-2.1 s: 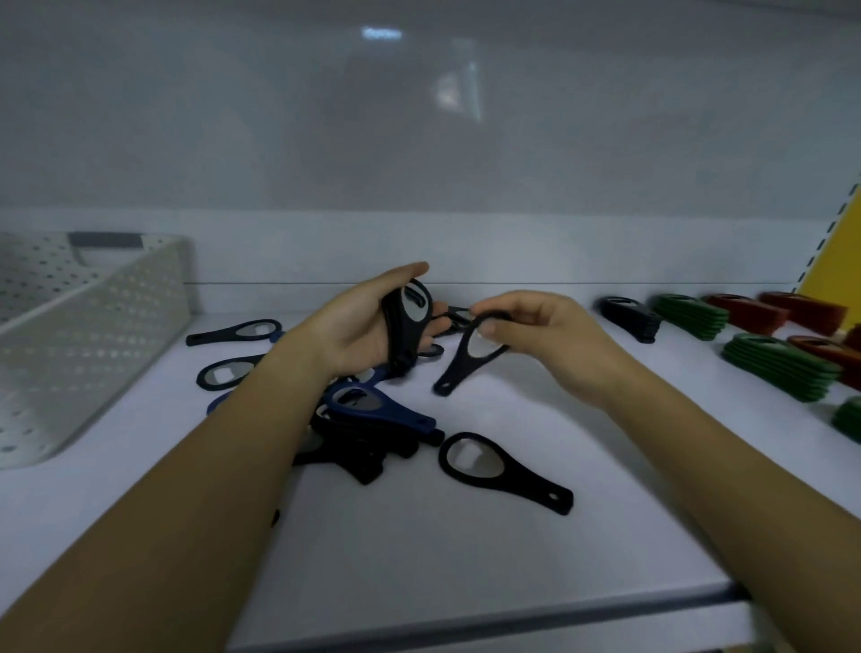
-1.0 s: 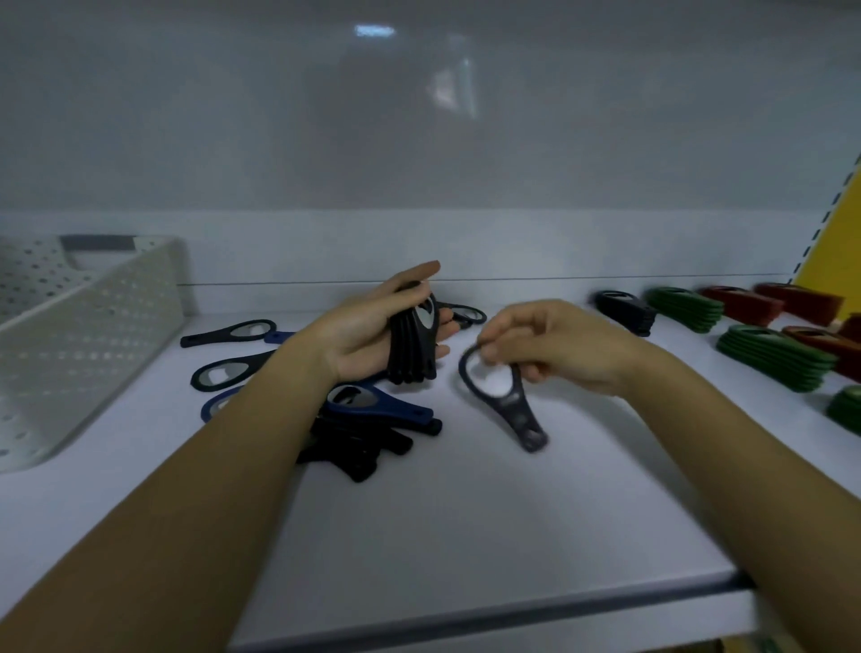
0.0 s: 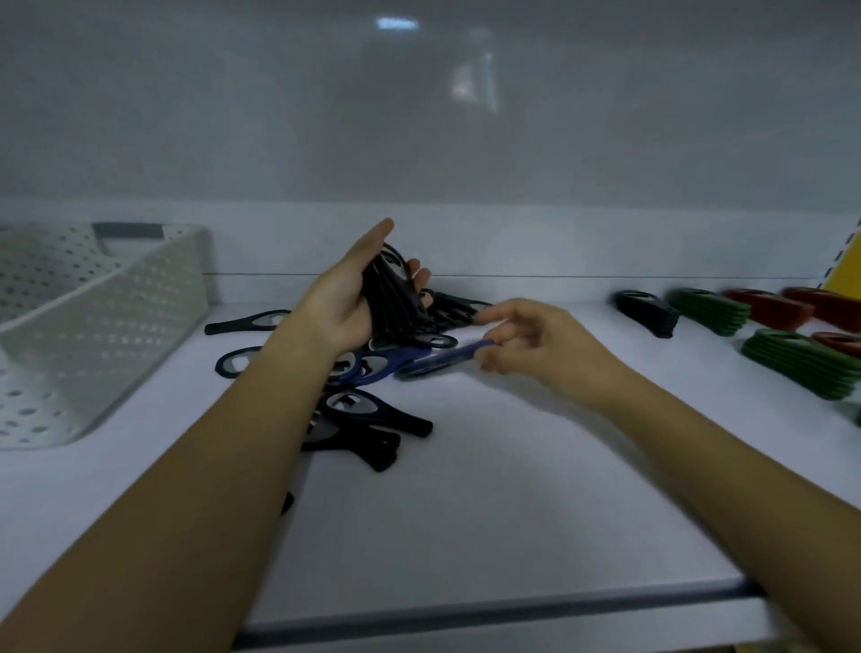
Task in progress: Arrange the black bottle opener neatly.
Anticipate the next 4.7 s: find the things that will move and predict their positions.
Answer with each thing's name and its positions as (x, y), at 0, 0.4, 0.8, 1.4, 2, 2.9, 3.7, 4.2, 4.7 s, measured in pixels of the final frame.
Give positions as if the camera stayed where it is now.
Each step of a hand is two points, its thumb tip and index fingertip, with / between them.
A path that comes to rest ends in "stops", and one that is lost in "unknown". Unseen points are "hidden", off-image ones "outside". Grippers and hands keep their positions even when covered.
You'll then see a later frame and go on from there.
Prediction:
stack of black bottle openers: (394, 296) (408, 305) (436, 307) (398, 294) (450, 305) (462, 309) (470, 308) (577, 330) (721, 357)
black bottle opener: (483, 361) (524, 318) (453, 303) hidden hidden hidden hidden hidden hidden
black bottle opener: (374, 411) (374, 411) (374, 411) (439, 372) (465, 307) hidden hidden hidden hidden
blue bottle opener: (444, 358) (481, 335) (483, 349) stops
left hand: (392, 231)/(403, 222) (408, 242)/(423, 225) (449, 261)/(453, 234) (387, 228)/(398, 212) (477, 253)/(485, 230) (475, 242)/(470, 247) (473, 249)/(483, 249) (561, 253)/(573, 273) (669, 295)/(653, 317)
right hand: (476, 356)/(471, 323) (530, 275)/(537, 268) (471, 336)/(470, 317) (461, 354)/(456, 344) (475, 330)/(487, 324) (453, 354)/(495, 336) (455, 348)/(512, 337) (581, 375)/(647, 358) (735, 383)/(755, 374)

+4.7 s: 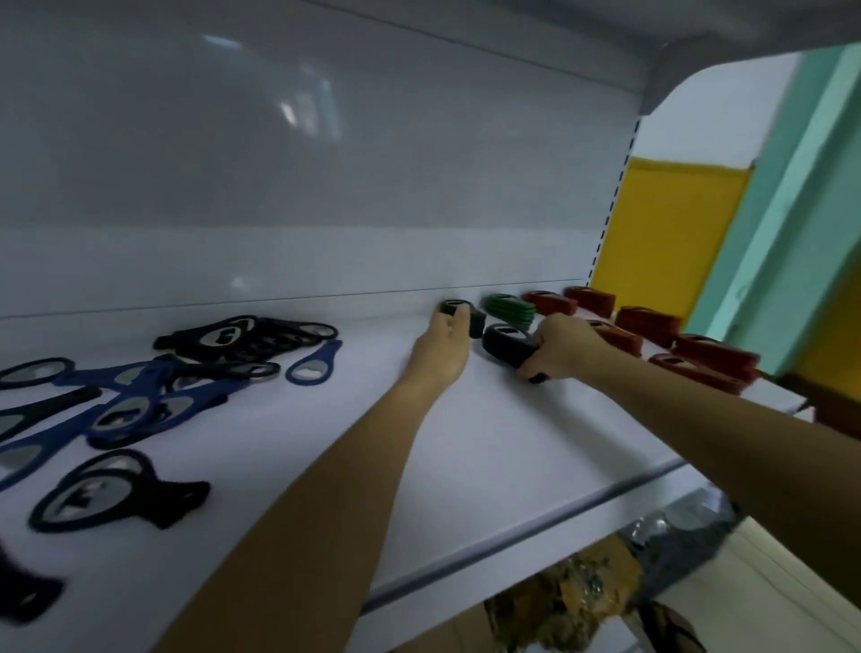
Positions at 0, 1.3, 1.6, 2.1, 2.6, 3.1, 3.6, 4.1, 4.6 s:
stack of black bottle openers: (215, 335) (215, 335) (217, 336) (212, 342) (140, 286) (137, 300) (194, 323) (182, 318) (185, 328)
left hand: (465, 302)/(461, 321) (214, 353)/(219, 338) (196, 344)/(213, 337) (196, 344)/(198, 315) (137, 301)/(137, 289) (134, 300)/(138, 302) (189, 296)/(213, 311) (167, 316)/(195, 313) (197, 323)/(217, 326)
right hand: (522, 369)/(536, 359) (288, 350)/(291, 330) (234, 315)/(257, 307) (238, 329)/(227, 318) (267, 347)/(256, 321) (264, 323)/(248, 285) (227, 288)/(213, 241) (239, 312)/(221, 273) (211, 291)/(208, 264)

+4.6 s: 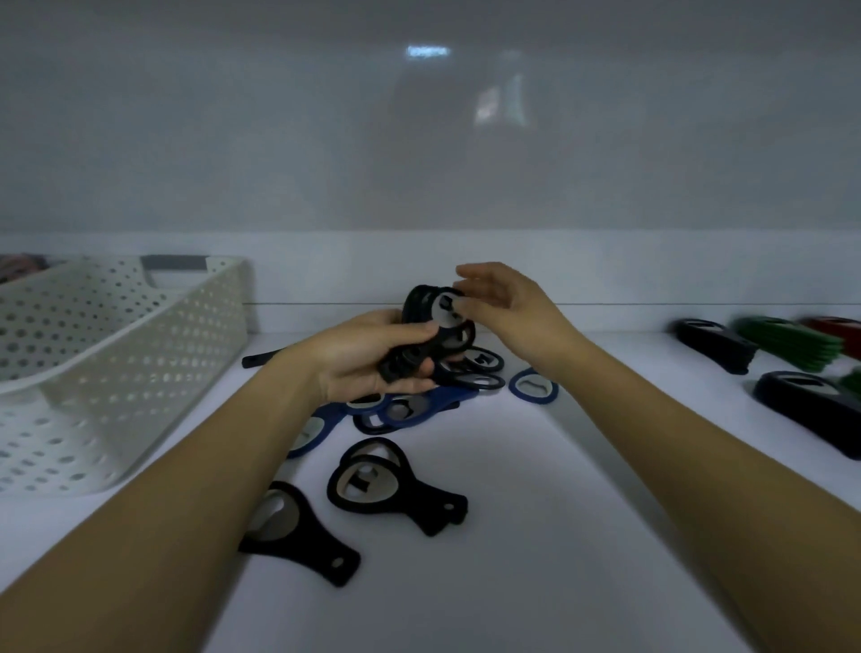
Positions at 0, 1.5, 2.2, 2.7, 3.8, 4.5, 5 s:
stack of black bottle openers: (430, 330) (479, 319) (485, 365) (519, 363) (455, 326) outside outside
left hand: (443, 326)/(454, 330) (501, 349)/(506, 296) (526, 357)/(503, 248) (558, 397)/(580, 320) (480, 282)/(479, 267) outside (849, 419)/outside
right hand: (454, 295)/(450, 268) (509, 302)/(477, 248) (527, 291)/(516, 278) (570, 266)/(521, 268) (452, 377)/(497, 365) outside outside

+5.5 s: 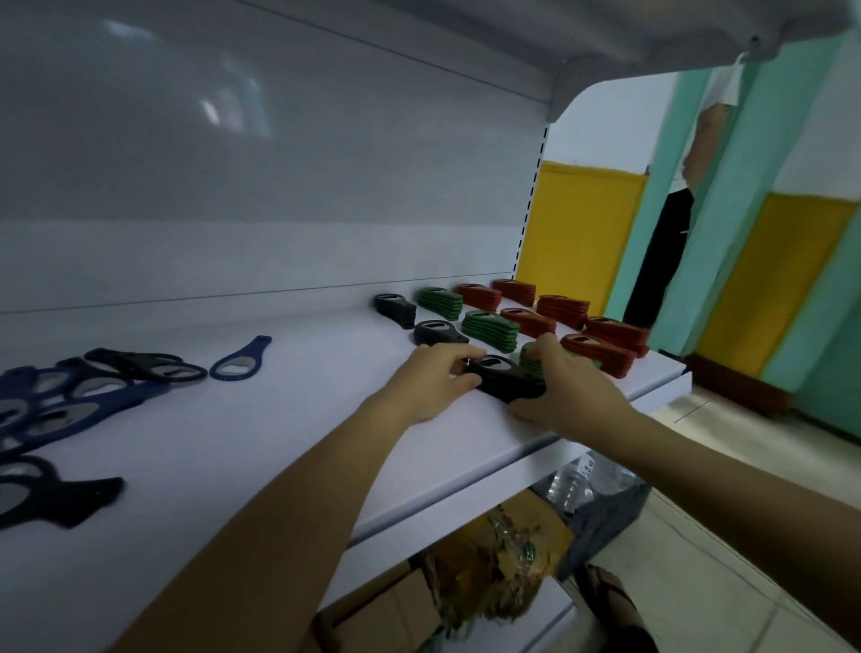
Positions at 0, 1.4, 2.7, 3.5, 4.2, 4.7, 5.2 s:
stack of black bottle openers: hidden (121, 362) (62, 319) outside (32, 361) outside (1, 340)
black bottle opener: (40, 501) (40, 501) (40, 501) (40, 501) (40, 501) (40, 501) (84, 429)
black bottle opener: (38, 481) (38, 481) (38, 481) (38, 481) (38, 481) (38, 481) (72, 443)
left hand: (479, 377)/(483, 348) (85, 378)/(126, 374) (29, 318)/(25, 320) outside (51, 342)/(41, 305) outside (29, 344)/(8, 268)
right hand: (508, 402)/(526, 356) (160, 361)/(173, 383) (96, 342)/(118, 282) (102, 407)/(83, 395) (65, 379)/(40, 363) (13, 428)/(54, 388) (99, 433)/(72, 403)

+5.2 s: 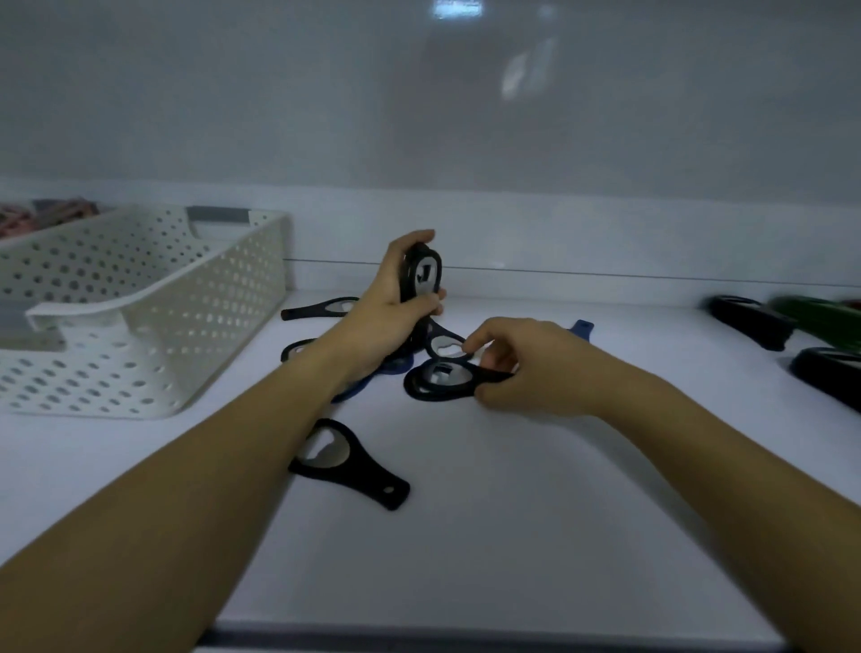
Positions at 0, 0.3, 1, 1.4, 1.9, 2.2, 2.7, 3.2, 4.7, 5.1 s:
stack of black bottle openers: (420, 289) (388, 286) (381, 298) (383, 300) (384, 288) (434, 302) (405, 305) (391, 311) (455, 325) (448, 306)
black bottle opener: (460, 378) (456, 366) (443, 371) (470, 357) (491, 306) (449, 292) hidden hidden hidden hidden
black bottle opener: (451, 388) (449, 382) (436, 394) (460, 372) (473, 311) (437, 308) hidden hidden hidden hidden
black bottle opener: (444, 341) (444, 341) (444, 341) (444, 341) (444, 341) (444, 341) (453, 350) (501, 297) (474, 326) hidden
left hand: (432, 296)/(436, 231) (414, 273)/(404, 227) (410, 264)/(401, 242) (409, 263)/(406, 245) (416, 222)/(391, 237) (443, 263)/(442, 261) (428, 259)/(427, 239) (412, 249)/(418, 244) (499, 312)/(496, 274) (473, 269)/(471, 248)
right hand: (472, 387)/(454, 353) (465, 393)/(448, 360) (457, 407)/(438, 368) (482, 375)/(463, 346) (496, 315)/(497, 293) (447, 318)/(442, 272) (451, 366)/(448, 364) (505, 301)/(510, 264) (476, 322)/(481, 314) (459, 339)/(478, 332)

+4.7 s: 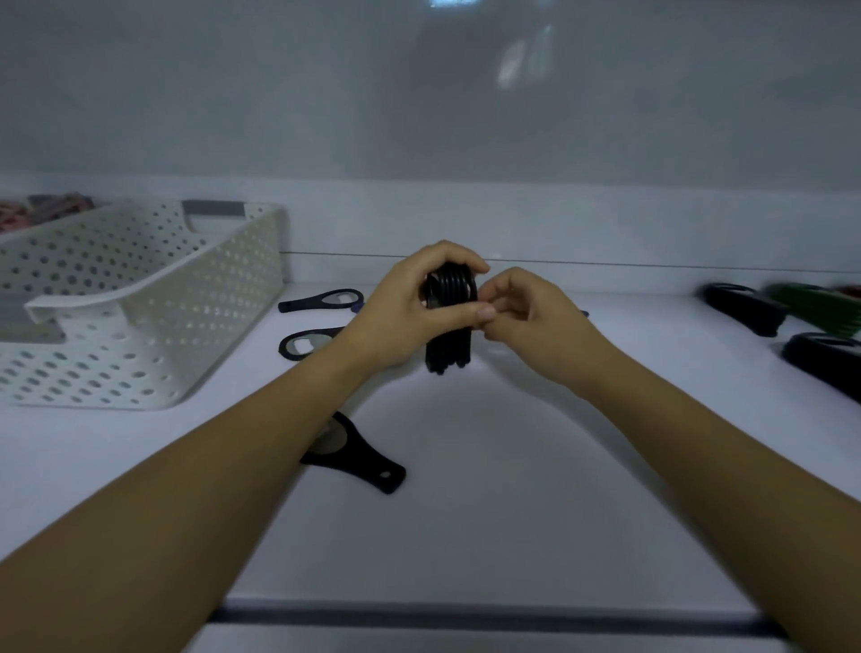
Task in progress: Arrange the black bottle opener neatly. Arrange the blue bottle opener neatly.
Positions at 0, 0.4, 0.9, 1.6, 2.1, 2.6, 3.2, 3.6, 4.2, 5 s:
stack of black bottle openers: (449, 314) (442, 295) (441, 288) (563, 293) (677, 295) (661, 298) (669, 304) stops
black bottle opener: (323, 300) (323, 300) (323, 300) (323, 300) (323, 300) (323, 300) (323, 300) (335, 307) (352, 318) (342, 346)
blue bottle opener: (515, 318) (515, 318) (515, 318) (515, 318) (515, 318) (515, 318) (505, 316) (470, 312) hidden hidden
blue bottle opener: (388, 342) (388, 342) (388, 342) (388, 342) (388, 342) (388, 342) (388, 342) (388, 342) (466, 313) hidden
blue bottle opener: (344, 369) (344, 369) (344, 369) (344, 369) (344, 369) (344, 369) (344, 369) (344, 369) (344, 369) (402, 356)
blue bottle opener: (407, 321) (407, 321) (407, 321) (407, 321) (407, 321) (407, 321) (407, 321) (407, 321) (432, 336) (430, 326)
left hand: (492, 301)/(489, 263) (466, 258)/(464, 238) (463, 244)/(461, 219) (522, 212)/(525, 217) (627, 322)/(614, 316) (626, 321)/(615, 317) (458, 245)/(464, 238) (375, 320)/(375, 299) (337, 321)/(357, 295) (349, 344)/(347, 331)
right hand: (471, 311)/(475, 303) (454, 328)/(472, 321) (441, 327)/(481, 324) (565, 342)/(618, 331) (685, 327)/(702, 318) (687, 307)/(700, 285) (526, 344)/(517, 334) (469, 314)/(470, 310) (454, 316)/(442, 301) (443, 331)/(424, 329)

